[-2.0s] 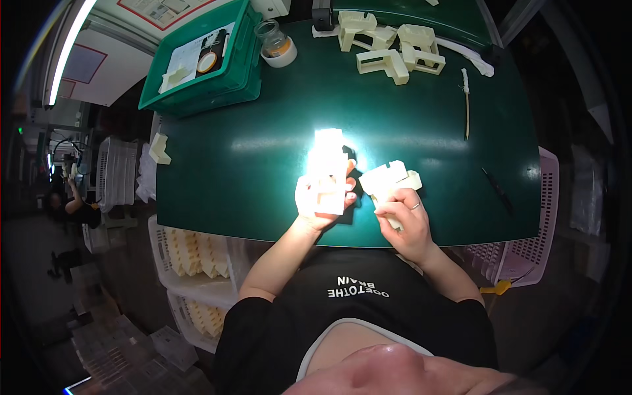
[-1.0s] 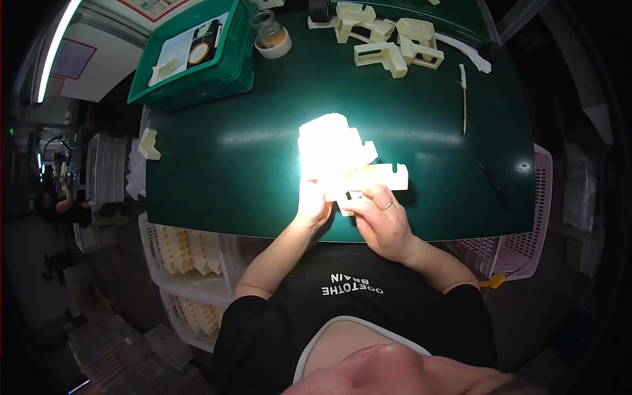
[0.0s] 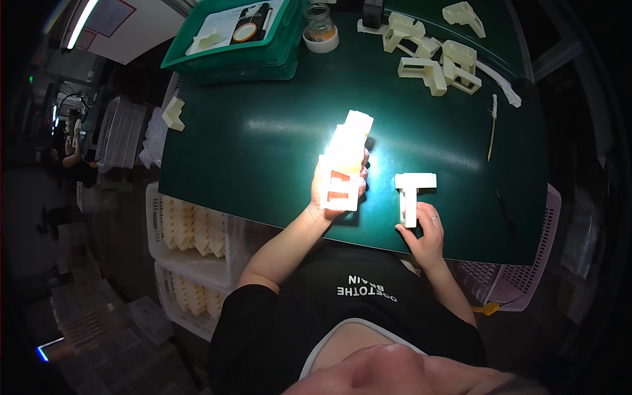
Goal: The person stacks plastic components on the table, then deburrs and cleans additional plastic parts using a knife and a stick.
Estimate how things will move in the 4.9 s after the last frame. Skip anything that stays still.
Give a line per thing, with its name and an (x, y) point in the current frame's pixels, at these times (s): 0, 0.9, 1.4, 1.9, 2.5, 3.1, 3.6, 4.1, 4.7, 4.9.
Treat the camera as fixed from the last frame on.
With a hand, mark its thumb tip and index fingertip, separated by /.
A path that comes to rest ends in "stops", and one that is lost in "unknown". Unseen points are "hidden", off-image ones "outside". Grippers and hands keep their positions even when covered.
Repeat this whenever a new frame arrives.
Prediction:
nested pair of cream plastic brackets: (351, 143) (346, 140) (334, 138) (303, 155) (308, 155) (312, 155) (303, 160) stops
cream plastic bracket: (342, 178) (344, 168) (341, 165) (329, 177) (337, 166) (332, 164) stops
cream plastic bracket: (411, 194) (349, 196) (354, 192) (346, 188) (356, 174) (346, 172) (354, 170) stops
cream plastic bracket: hidden hidden hidden hidden hidden hidden hidden (202, 94) (406, 193) (412, 189)
left hand: (319, 150)/(361, 144) (322, 150)/(352, 141) (320, 153)/(341, 140) (310, 183)/(298, 165) (310, 178)/(309, 180) (317, 177)/(314, 176) unknown
right hand: (399, 227)/(410, 212) (357, 234)/(350, 225) (348, 229)/(347, 210) (350, 206)/(346, 198) (358, 191)/(358, 177) (330, 189)/(334, 157) (385, 158)/(389, 142) (372, 190)/(381, 170) (407, 190)/(409, 153) (409, 182)/(413, 152)

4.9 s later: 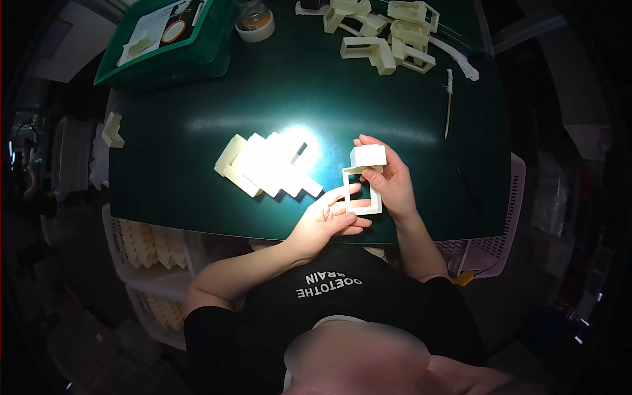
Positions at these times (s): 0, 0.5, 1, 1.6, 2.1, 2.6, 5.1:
nested pair of cream plastic brackets: (244, 163) (244, 163) (244, 163) (248, 160) (247, 160) (248, 160) (256, 154)
cream plastic bracket: (364, 178) (367, 179) (365, 150) (315, 160) (316, 159) (316, 158) (390, 118)
left hand: (356, 216)/(359, 188) (356, 220)/(361, 194) (317, 211)/(317, 176) (273, 186)/(231, 152) (283, 187)/(232, 152) (285, 188)/(232, 152) (294, 184)/(271, 167)
right hand: (360, 171)/(362, 138) (379, 173)/(394, 140) (371, 187)/(370, 181) (314, 201)/(324, 161) (305, 188)/(314, 163) (307, 193)/(316, 159) (402, 137)/(407, 124)

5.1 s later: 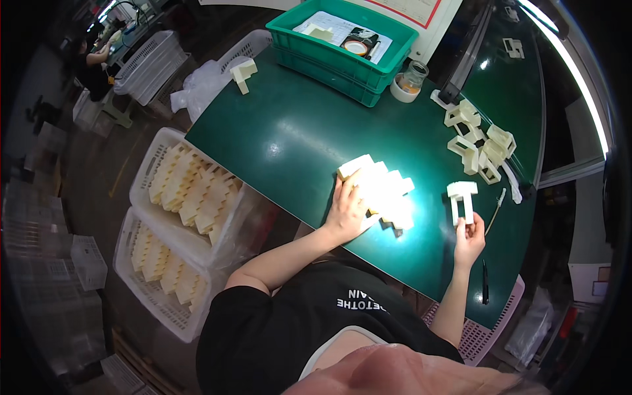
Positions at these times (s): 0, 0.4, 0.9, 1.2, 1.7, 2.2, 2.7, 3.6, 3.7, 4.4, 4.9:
nested pair of cream plastic brackets: (360, 178) (358, 175) (346, 164) (320, 150) (268, 142) stops
cream plastic bracket: (382, 193) (382, 193) (378, 192) (380, 188) (279, 74) (259, 80) (259, 80) (259, 80) (269, 75) (264, 80) (264, 80)
cream plastic bracket: (399, 201) (399, 201) (396, 197) (396, 193) (292, 74) (271, 82) (271, 82) (271, 82) (280, 75) (276, 85) (276, 85)
cream plastic bracket: (461, 201) (456, 206) (456, 206) (456, 206) (456, 206) (456, 206) (453, 210) (287, 155) stops
left hand: (378, 215)/(373, 193) (375, 212)/(369, 188) (360, 199)/(359, 175) (333, 180)/(331, 160) (229, 83)/(219, 80) (245, 73)/(238, 70) (254, 86)/(246, 75) (235, 87)/(227, 80) (242, 71)/(232, 67) (252, 74)/(249, 58) (381, 218)/(392, 210)
right hand: (462, 219)/(468, 212) (445, 230)/(464, 220) (384, 222)/(404, 204) (385, 210)/(402, 192) (287, 87)/(306, 74) (291, 94)/(299, 75) (446, 224)/(456, 217) (274, 100)/(284, 89) (264, 89)/(284, 74) (328, 124)/(330, 117) (489, 214)/(490, 211)

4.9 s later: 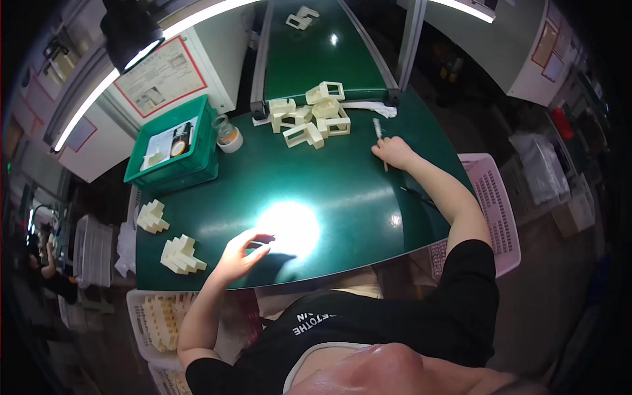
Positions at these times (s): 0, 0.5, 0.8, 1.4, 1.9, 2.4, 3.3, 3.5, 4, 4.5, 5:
cream plastic bracket: (303, 135) (296, 135) (278, 195) (245, 189) (264, 196) (250, 186) (262, 190) (265, 196) (267, 196) (270, 197) (281, 202)
cream plastic bracket: (297, 118) (297, 118) (297, 118) (273, 149) (271, 193) (290, 191) (282, 166) stops
wooden stick with white cloth tip: (381, 144) (301, 107) (269, 162) (282, 127) (290, 216) (294, 188) (310, 175) (292, 219) (308, 185) (345, 162) (423, 197)
black deburring knife: (419, 197) (419, 197) (419, 197) (419, 197) (419, 197) (419, 197) (419, 197) (419, 197) (419, 197) (419, 197) (403, 199)
left hand: (264, 248)/(269, 235) (299, 233)/(302, 224) (270, 199)/(288, 196) (260, 198)/(251, 190) (280, 210)/(279, 198) (243, 196)/(264, 190) (260, 198)/(276, 189) (281, 212)/(276, 195) (284, 221)/(276, 194) (285, 222)/(283, 199) (286, 224)/(286, 202)
right hand: (379, 150)/(377, 147) (301, 134)/(301, 127) (282, 183)/(278, 181) (284, 149)/(284, 143) (288, 218)/(287, 208) (296, 205)/(292, 201) (316, 182)/(311, 181) (289, 220)/(292, 219) (321, 185)/(318, 197) (372, 167)/(352, 175) (412, 206)/(413, 198)

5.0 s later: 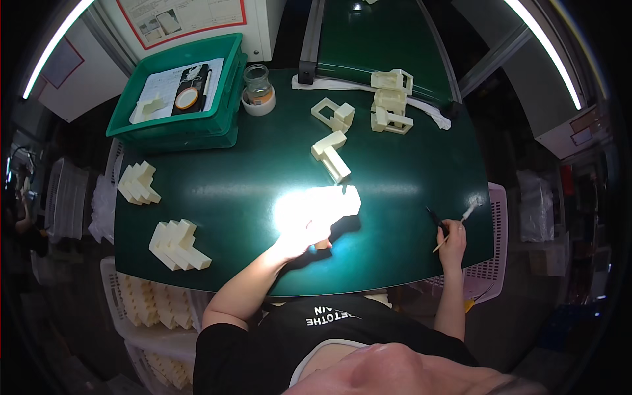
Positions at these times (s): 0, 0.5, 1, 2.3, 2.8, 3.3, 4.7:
cream plastic bracket: (332, 205) (341, 217) (344, 223) (320, 188) (176, 180) (155, 176) (155, 176)
cream plastic bracket: (331, 154) (331, 154) (331, 154) (331, 154) (331, 154) hidden (339, 215)
wooden stick with white cloth tip: (456, 226) (398, 230) (390, 229) (362, 214) (194, 179) (317, 130) (378, 224)
black deburring knife: (437, 221) (380, 237) (379, 238) (394, 215) hidden hidden (365, 228)
left hand: (331, 232)/(326, 197) (336, 223)/(332, 207) (336, 227)/(332, 210) (320, 207)/(327, 188) (322, 216)/(336, 197) (322, 192)/(326, 187) (332, 215)/(328, 192)
right hand: (442, 230)/(446, 223) (376, 241)/(378, 232) (369, 239)/(372, 229) (335, 233)/(337, 213) (187, 196)/(181, 179) (283, 169)/(289, 149) (364, 226)/(356, 229)

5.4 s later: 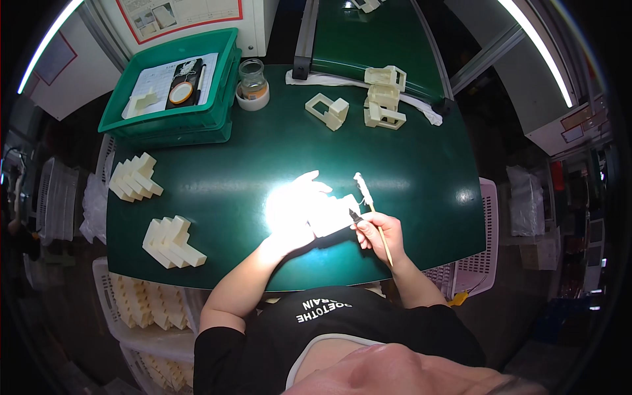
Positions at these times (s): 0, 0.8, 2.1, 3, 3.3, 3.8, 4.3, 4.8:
cream plastic bracket: (333, 214) (308, 184) (209, 168) (157, 169) stops
cream plastic bracket: (327, 111) (327, 111) (327, 111) (327, 112) (324, 195) (306, 181) (305, 182) (318, 195)
wooden stick with white cloth tip: (374, 217) (362, 202) (243, 163) (348, 105) (352, 181) (379, 178) (390, 169) (352, 204)
black deburring knife: (359, 221) (396, 168) (396, 168) (396, 168) (396, 168) (396, 168) (373, 168) (338, 201)
left hand: (329, 217)/(320, 180) (317, 214)/(313, 205) (322, 184)/(326, 182) (323, 198)/(320, 188) (321, 200)/(310, 177) (314, 198)/(313, 187) (316, 199)/(302, 178) (316, 200)/(304, 175)
right hand: (359, 223)/(353, 226) (362, 200)/(361, 218) (231, 177)/(228, 157) (338, 124)/(335, 108) (342, 191)/(335, 186) (384, 184)/(371, 173) (376, 179)/(376, 168) (344, 205)/(338, 207)

